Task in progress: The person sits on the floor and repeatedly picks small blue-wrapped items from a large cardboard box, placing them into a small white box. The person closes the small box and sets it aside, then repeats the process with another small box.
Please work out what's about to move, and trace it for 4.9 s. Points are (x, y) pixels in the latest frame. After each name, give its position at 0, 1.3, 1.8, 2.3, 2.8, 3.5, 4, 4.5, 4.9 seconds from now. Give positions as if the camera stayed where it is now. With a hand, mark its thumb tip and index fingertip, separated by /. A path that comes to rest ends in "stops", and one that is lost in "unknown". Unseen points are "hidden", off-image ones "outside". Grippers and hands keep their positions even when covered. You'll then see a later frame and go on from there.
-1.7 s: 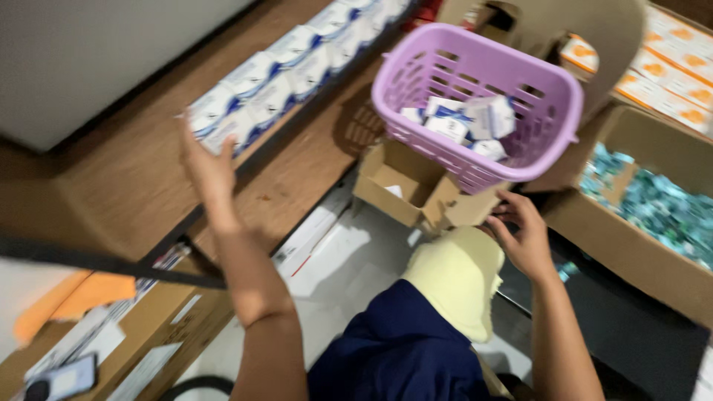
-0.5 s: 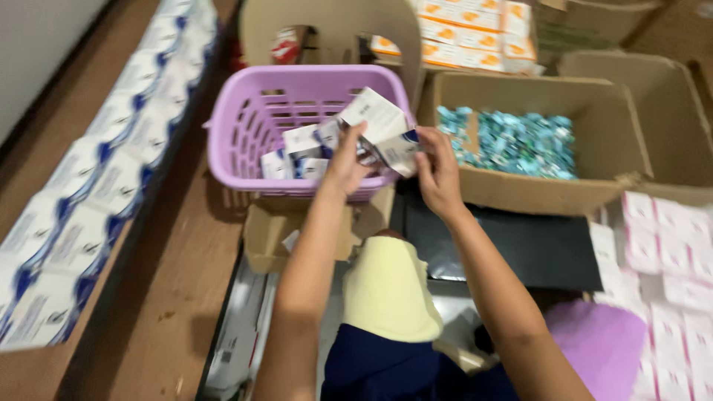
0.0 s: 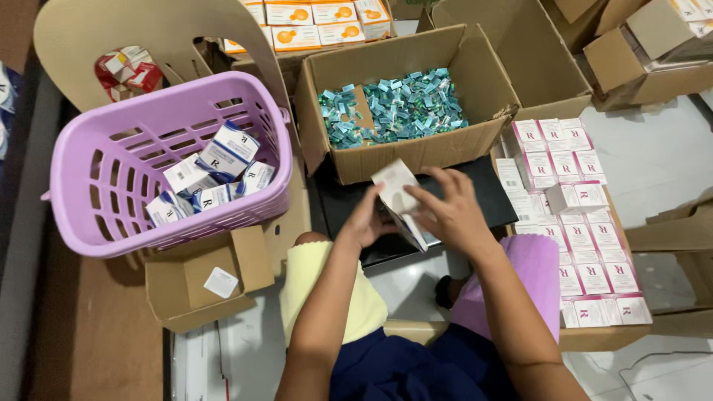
small white and blue carton: (405, 203) (443, 208) (459, 203) (459, 212) (455, 206) (470, 201) (463, 207) (478, 163) (484, 170)
left hand: (378, 181)/(397, 185) (436, 226)/(436, 187) (447, 239)/(449, 208) (442, 238)/(445, 209) (440, 238)/(440, 205) (472, 239)/(445, 194) (473, 229)/(441, 189) (484, 183)/(449, 157) (487, 199)/(463, 162)
right hand: (424, 212)/(411, 188) (458, 198)/(464, 183) (465, 193)/(469, 193) (441, 217)/(444, 206) (441, 228)/(442, 225) (481, 213)/(485, 201) (464, 202)/(464, 197) (481, 166)/(492, 158) (477, 172)/(496, 160)

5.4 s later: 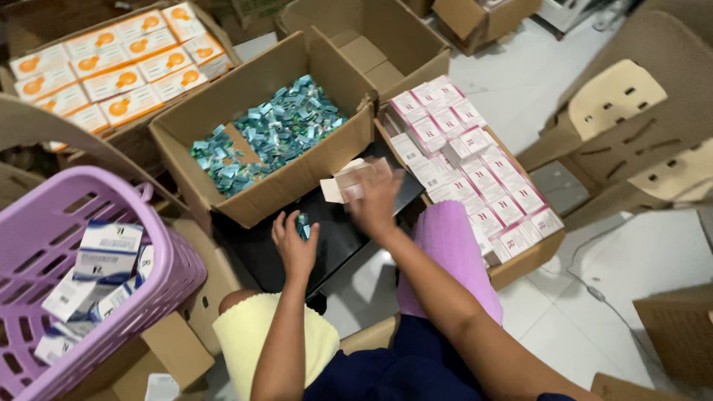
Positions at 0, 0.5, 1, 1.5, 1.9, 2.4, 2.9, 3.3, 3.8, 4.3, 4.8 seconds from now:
handful of blue-wrapped packets: hidden hidden hidden hidden hidden hidden (283, 146) (272, 119) (292, 187) (306, 212) (311, 206)
left hand: (318, 224)/(297, 209) (273, 153)/(255, 135) (286, 180)/(266, 150) (279, 176)/(258, 147) (277, 180)/(267, 149) (271, 171)/(269, 150) (272, 158)/(265, 148) (257, 139)/(260, 126) (281, 210)/(278, 200) (298, 226)/(288, 212) (300, 223)/(296, 207)
right hand: (344, 193)/(352, 171) (279, 146)/(287, 142) (303, 153)/(291, 126) (301, 166)/(294, 129) (302, 157)/(275, 130) (297, 164)/(282, 152) (277, 152)/(264, 135) (267, 134)/(256, 113) (286, 206)/(276, 181) (305, 227)/(299, 205) (306, 218)/(299, 200)

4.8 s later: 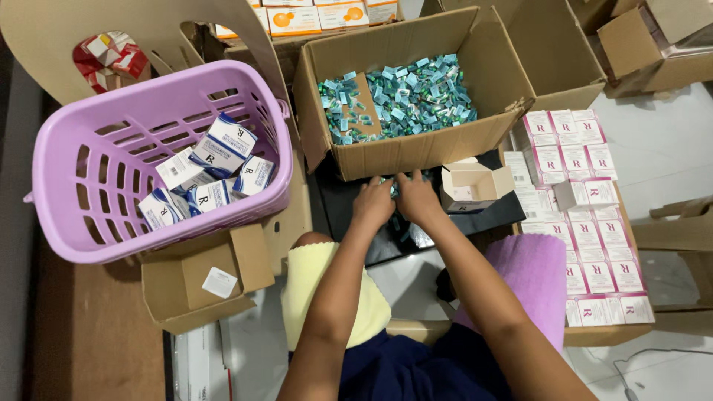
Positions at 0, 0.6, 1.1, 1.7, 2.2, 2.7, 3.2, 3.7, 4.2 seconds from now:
handful of blue-wrapped packets: (394, 187) (391, 203) (391, 203) (391, 203) (391, 203) (387, 189) (388, 188) (410, 199) (410, 199)
left hand: (390, 200)/(391, 184) (383, 145)/(373, 95) (383, 157)/(369, 107) (380, 117)/(378, 117) (375, 168)/(372, 166) (375, 186)/(374, 180) (384, 196)/(381, 177) (383, 207)/(379, 176) (381, 206)/(375, 178)
right hand: (396, 198)/(397, 179) (401, 131)/(385, 90) (402, 151)/(383, 116) (415, 108)/(415, 98) (396, 165)/(400, 158) (392, 194)/(396, 183) (392, 196)/(390, 185) (417, 222)/(417, 223) (374, 252)/(368, 247)

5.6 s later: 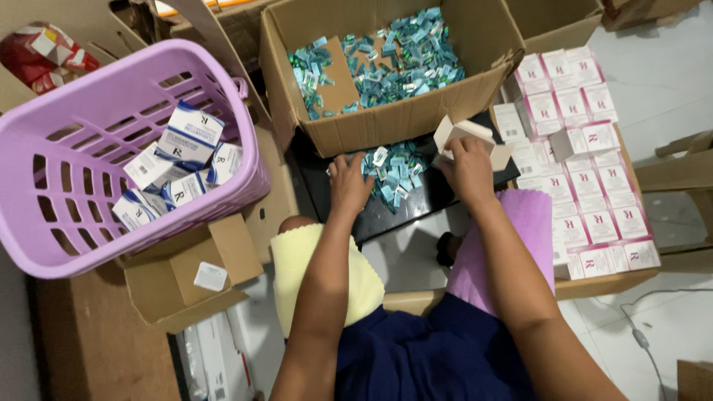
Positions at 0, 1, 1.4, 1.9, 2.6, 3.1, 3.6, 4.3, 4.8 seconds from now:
left hand: (372, 178)/(363, 153) (390, 187)/(394, 175) (390, 179)/(392, 168) (416, 168)/(416, 159) (455, 142)/(464, 129) (392, 177)/(391, 165) (386, 201)/(389, 192) (405, 176)/(401, 167) (453, 153)/(458, 135)
right hand: (441, 162)/(447, 146) (412, 175)/(409, 165) (472, 165)/(473, 158) (480, 148)/(483, 139) (464, 170)/(471, 169) (460, 159)/(466, 151) (444, 168)/(447, 158) (469, 156)/(469, 144) (500, 142)/(501, 135)

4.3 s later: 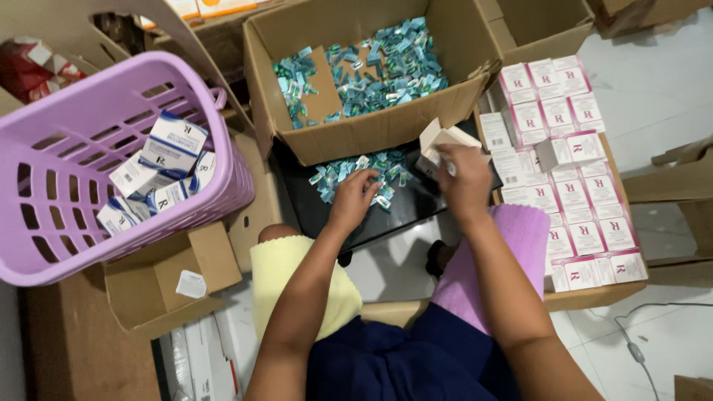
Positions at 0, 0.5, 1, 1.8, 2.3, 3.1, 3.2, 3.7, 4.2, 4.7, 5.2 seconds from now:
left hand: (381, 184)/(377, 175) (424, 161)/(428, 144) (381, 209)/(384, 205) (376, 214)/(374, 207) (358, 185)/(352, 179) (434, 157)/(435, 140) (420, 166)/(422, 149) (372, 207)/(371, 205) (402, 173)/(400, 170) (373, 213)/(369, 201) (362, 205)/(363, 201)
right hand: (441, 164)/(439, 153) (470, 150)/(470, 143) (390, 198)/(392, 195) (390, 199)/(386, 194) (386, 203)/(380, 199) (470, 147)/(471, 137) (454, 156)/(455, 149) (389, 205)/(388, 200) (466, 149)/(473, 139) (399, 192)/(395, 184) (403, 178)/(400, 174)

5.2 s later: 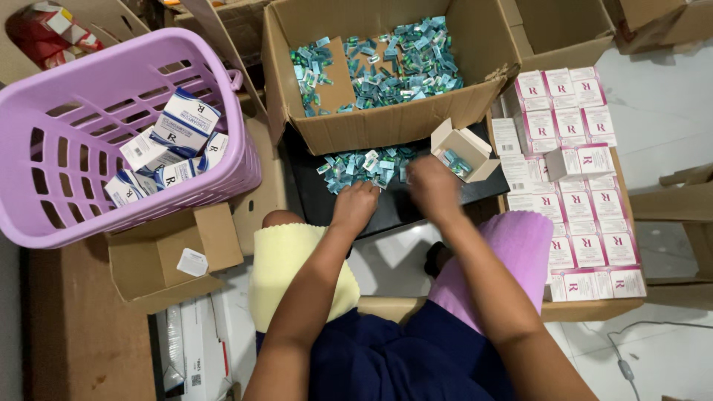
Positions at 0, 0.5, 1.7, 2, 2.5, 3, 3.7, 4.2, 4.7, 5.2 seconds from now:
left hand: (371, 200)/(372, 197) (407, 163)/(407, 159) (358, 201)/(350, 198) (440, 168)/(431, 159) (395, 183)/(395, 182) (389, 182)/(383, 180) (391, 181)/(391, 172) (369, 197)/(370, 194) (384, 181)/(381, 177) (428, 168)/(429, 154)
right hand: (414, 176)/(412, 172) (483, 151)/(488, 142) (454, 160)/(461, 150) (481, 148)/(486, 141) (416, 182)/(413, 179) (436, 163)/(433, 154) (409, 186)/(402, 179) (393, 191)/(389, 185) (473, 147)/(477, 142) (479, 148)/(482, 138)

